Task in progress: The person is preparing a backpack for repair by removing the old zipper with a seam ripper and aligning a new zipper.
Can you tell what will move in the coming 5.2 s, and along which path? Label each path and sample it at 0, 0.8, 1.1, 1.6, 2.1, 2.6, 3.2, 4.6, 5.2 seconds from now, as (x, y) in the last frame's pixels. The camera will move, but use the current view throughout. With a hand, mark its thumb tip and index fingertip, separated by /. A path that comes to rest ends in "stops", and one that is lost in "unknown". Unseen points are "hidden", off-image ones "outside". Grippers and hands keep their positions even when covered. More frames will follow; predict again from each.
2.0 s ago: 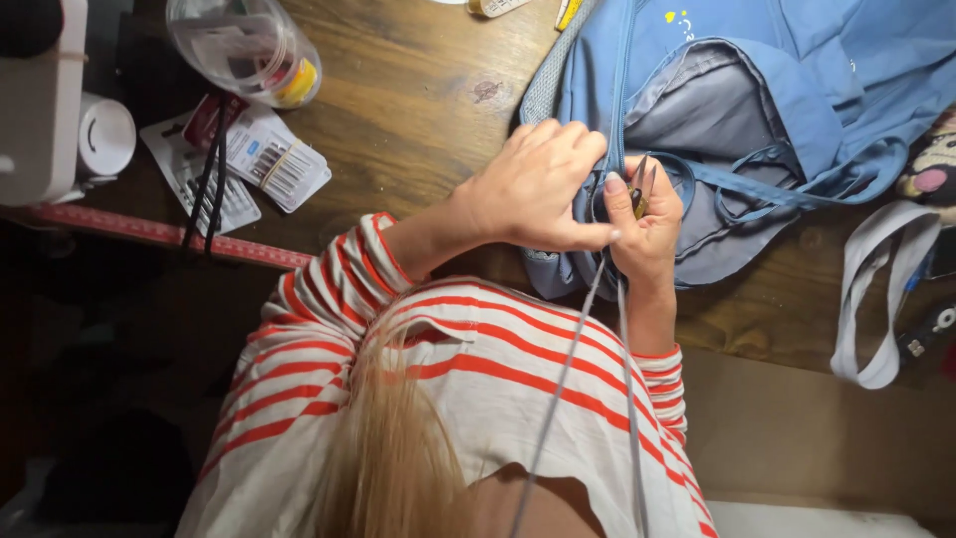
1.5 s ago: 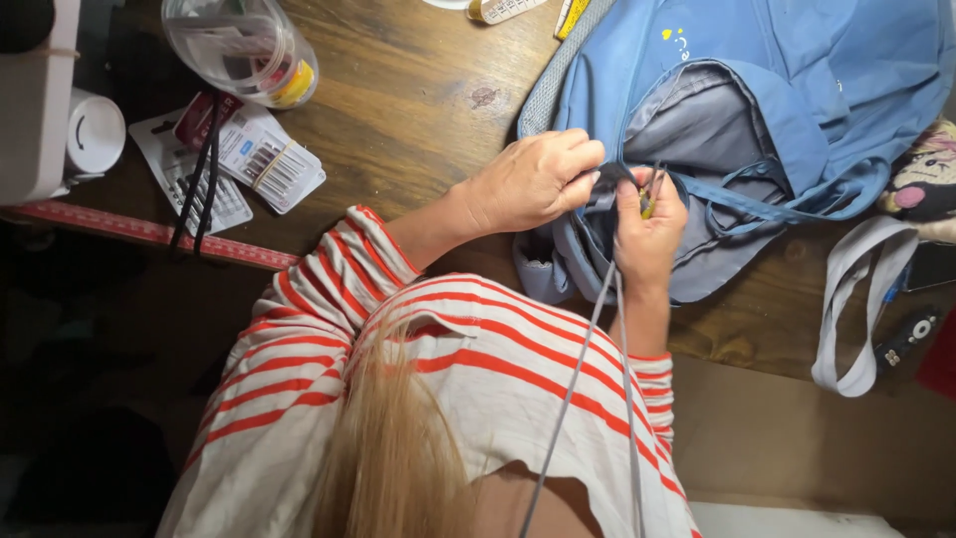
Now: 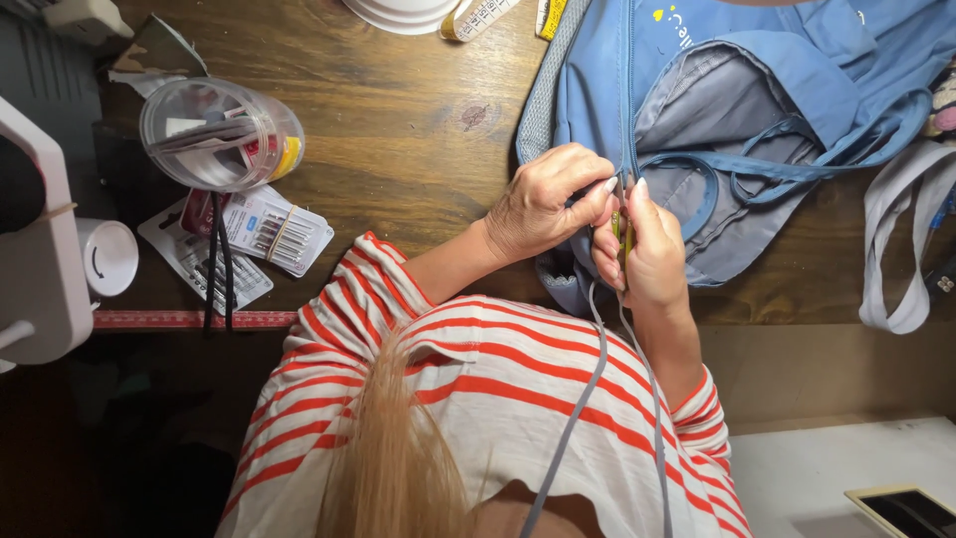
blue backpack with gray lining: (724, 120) (724, 113) (728, 112) (742, 126) (746, 131) (748, 138) (761, 141) (757, 149) (755, 149)
yellow-handled thread snips: (623, 221) (646, 231) (640, 182) (694, 198) (637, 207) (632, 218) (627, 218) (694, 215) (680, 183)
left hand: (609, 183)/(619, 174) (606, 178)/(608, 172) (615, 177)/(598, 164) (613, 181)/(623, 167) (612, 175)/(624, 178) (611, 181)/(628, 183) (629, 177)/(640, 179) (630, 176)/(618, 181) (623, 177)/(613, 175)
right hand: (642, 185)/(597, 223) (676, 186)/(627, 203) (620, 163)/(619, 161) (667, 183)/(668, 181) (662, 206)/(613, 226) (650, 206)/(608, 223) (640, 196)/(609, 225) (662, 190)/(696, 175) (666, 170)/(665, 175)

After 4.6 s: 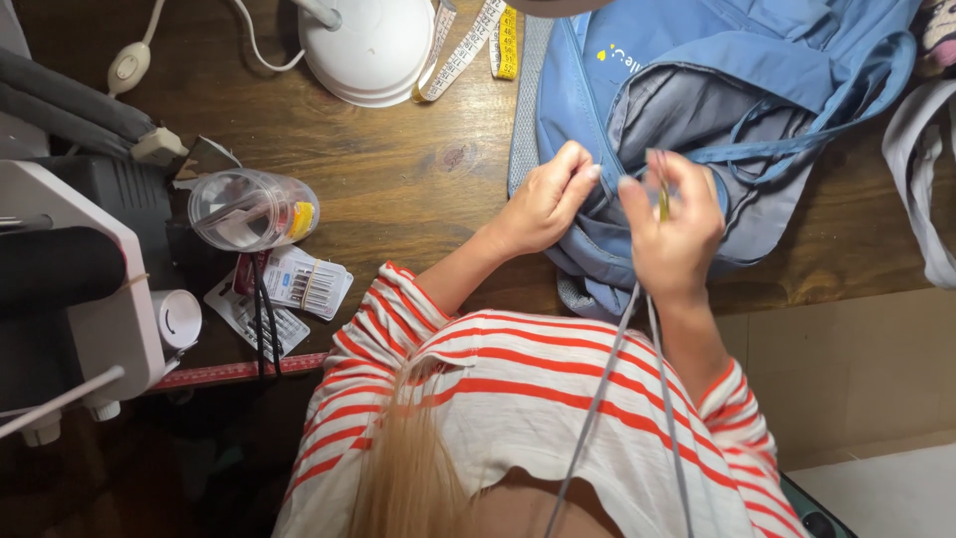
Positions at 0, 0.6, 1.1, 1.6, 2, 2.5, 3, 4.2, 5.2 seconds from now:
yellow-handled thread snips: (663, 193) (651, 169) (612, 196) (607, 186) (605, 182) (615, 183) (606, 182) (634, 157) (601, 185)
left hand: (592, 171)/(587, 179) (589, 173)/(582, 174) (589, 162)/(595, 165) (588, 159)/(594, 167) (594, 158)/(603, 165) (587, 158)/(597, 166) (581, 154)/(595, 156) (571, 155)/(557, 170) (587, 158)/(577, 165)
right hand: (625, 177)/(656, 157) (634, 160)/(636, 165) (634, 169)/(591, 205) (623, 164)/(590, 198) (619, 154)/(591, 193) (623, 149)/(598, 190) (621, 157)/(591, 192) (619, 128)/(611, 135) (620, 155)/(582, 188)

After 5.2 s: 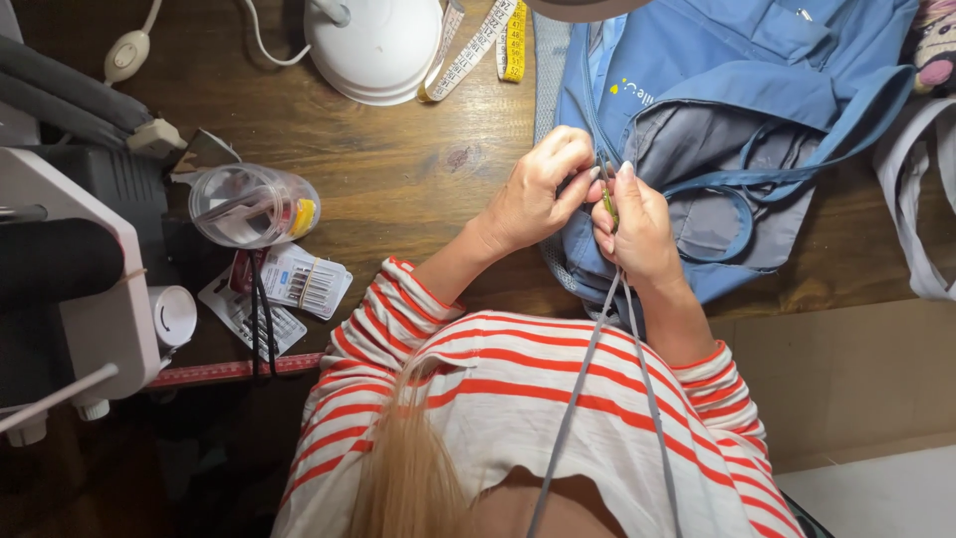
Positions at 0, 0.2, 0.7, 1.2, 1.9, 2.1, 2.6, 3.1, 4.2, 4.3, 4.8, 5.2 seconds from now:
yellow-handled thread snips: (608, 194) (608, 187) (606, 187) (615, 182) (651, 158) (615, 125) (656, 156) (609, 185) (602, 194) (603, 194) (649, 162) (637, 159)
left hand: (597, 168)/(586, 175) (599, 171)/(588, 176) (596, 169)/(589, 179) (599, 172)/(590, 181) (594, 161)/(575, 141) (583, 144)/(570, 139) (600, 177)/(579, 184) (583, 174)/(585, 168) (579, 179)/(583, 178) (581, 179)/(583, 181) (579, 162)/(567, 161) (589, 174)/(571, 181)
right hand: (628, 166)/(589, 197) (626, 161)/(589, 193) (615, 161)/(602, 190) (625, 162)/(597, 193) (608, 143)/(628, 128) (601, 121)/(595, 125) (633, 145)/(635, 158) (629, 168)/(593, 207) (596, 171)/(596, 194) (596, 170)/(598, 195) (600, 150)/(624, 142) (618, 146)/(613, 154)

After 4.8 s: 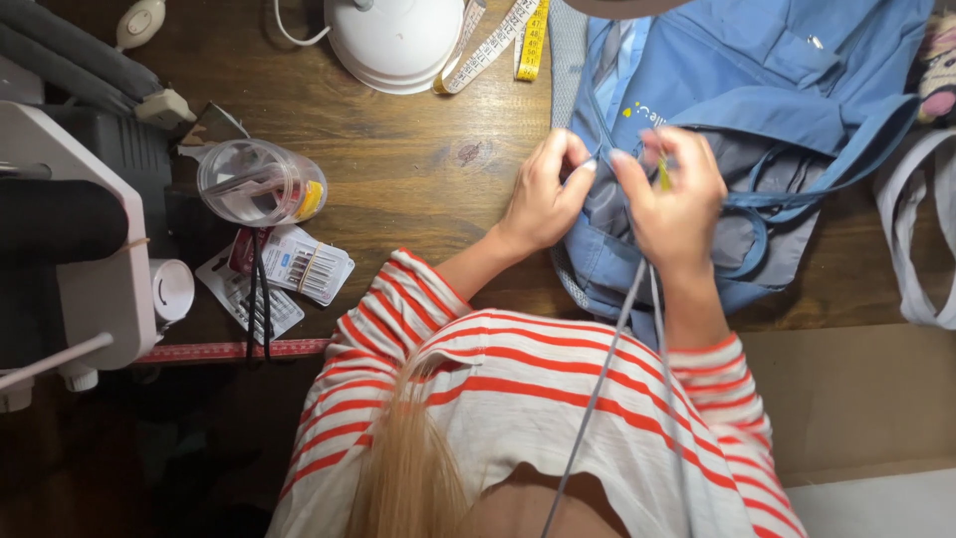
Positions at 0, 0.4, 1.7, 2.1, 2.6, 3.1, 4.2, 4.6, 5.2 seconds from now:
blue backpack with gray lining: (723, 146) (732, 144) (694, 138) (686, 148) (696, 153) (693, 143) stops
yellow-handled thread snips: (662, 167) (649, 164) (644, 155) (627, 203) (652, 191) (616, 204) (614, 201) stops
left hand: (593, 163)/(581, 161) (602, 176)/(583, 182) (594, 212)/(594, 204) (589, 204)/(575, 203) (603, 190)/(597, 196) stops
right hand: (615, 153)/(639, 146) (631, 150)/(626, 158) (603, 165)/(614, 146) (595, 195)/(601, 192) (620, 183)/(631, 186) (632, 194)/(599, 227) (622, 190)/(608, 219) (625, 182)/(613, 216) (622, 179)/(606, 214)

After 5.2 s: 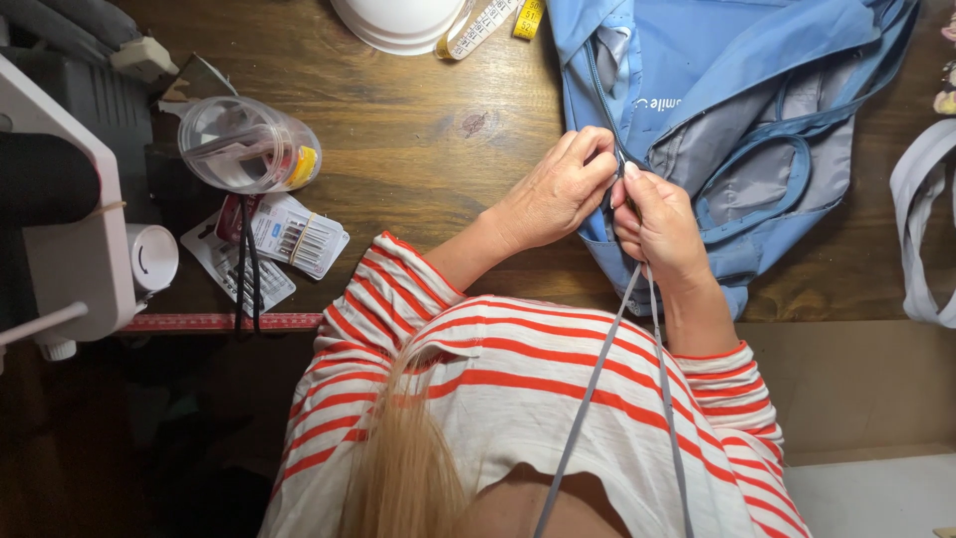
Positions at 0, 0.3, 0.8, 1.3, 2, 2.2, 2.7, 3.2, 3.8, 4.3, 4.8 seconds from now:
yellow-handled thread snips: (624, 179) (628, 179) (630, 149) (658, 153) (626, 142) (671, 149) (612, 182) (611, 176) stops
left hand: (614, 180)/(605, 180) (610, 179)/(604, 180) (606, 160)/(590, 167) (605, 173)/(576, 144) (598, 158)/(573, 169) (598, 161)/(578, 163) (596, 162)/(581, 161) (596, 161)/(580, 163) (598, 159)/(585, 165) (594, 158)/(582, 161) (597, 147)/(592, 154)
right hand: (633, 163)/(613, 200) (636, 161)/(620, 200) (615, 131)/(611, 144) (631, 138)/(645, 138) (609, 126)/(605, 143) (652, 126)/(648, 123) (624, 153)/(590, 193) (625, 163)/(594, 205) (610, 150)/(599, 183) (621, 138)/(605, 181) (619, 144)/(602, 178)

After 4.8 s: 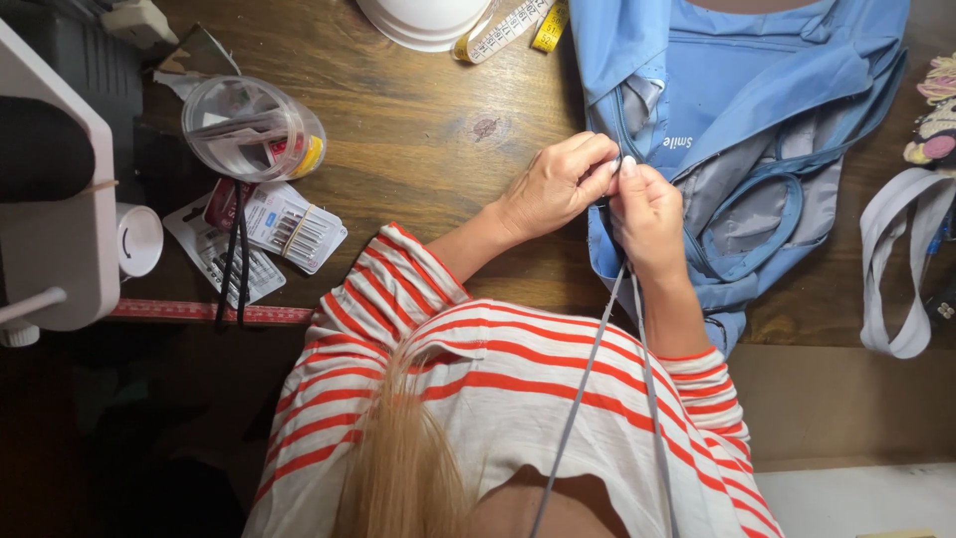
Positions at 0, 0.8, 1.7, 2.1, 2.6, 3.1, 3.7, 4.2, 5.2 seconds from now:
yellow-handled thread snips: (621, 185) (660, 150) (646, 128) (658, 88) (605, 88) (667, 151) (654, 150) (691, 168) (627, 164)
left hand: (615, 163)/(608, 169) (595, 170)/(577, 178) (598, 156)/(578, 157) (582, 147)/(584, 159) (578, 156)/(592, 128) (606, 150)/(593, 150) (606, 145)/(597, 139) (605, 157)/(602, 153) (608, 158)/(613, 157)
right hand: (631, 161)/(611, 192) (643, 125)/(643, 143) (623, 109)/(634, 98) (638, 85)/(658, 79) (589, 93)/(597, 78) (646, 136)/(642, 119) (620, 143)/(624, 143) (687, 150)/(665, 159) (634, 150)/(611, 182)

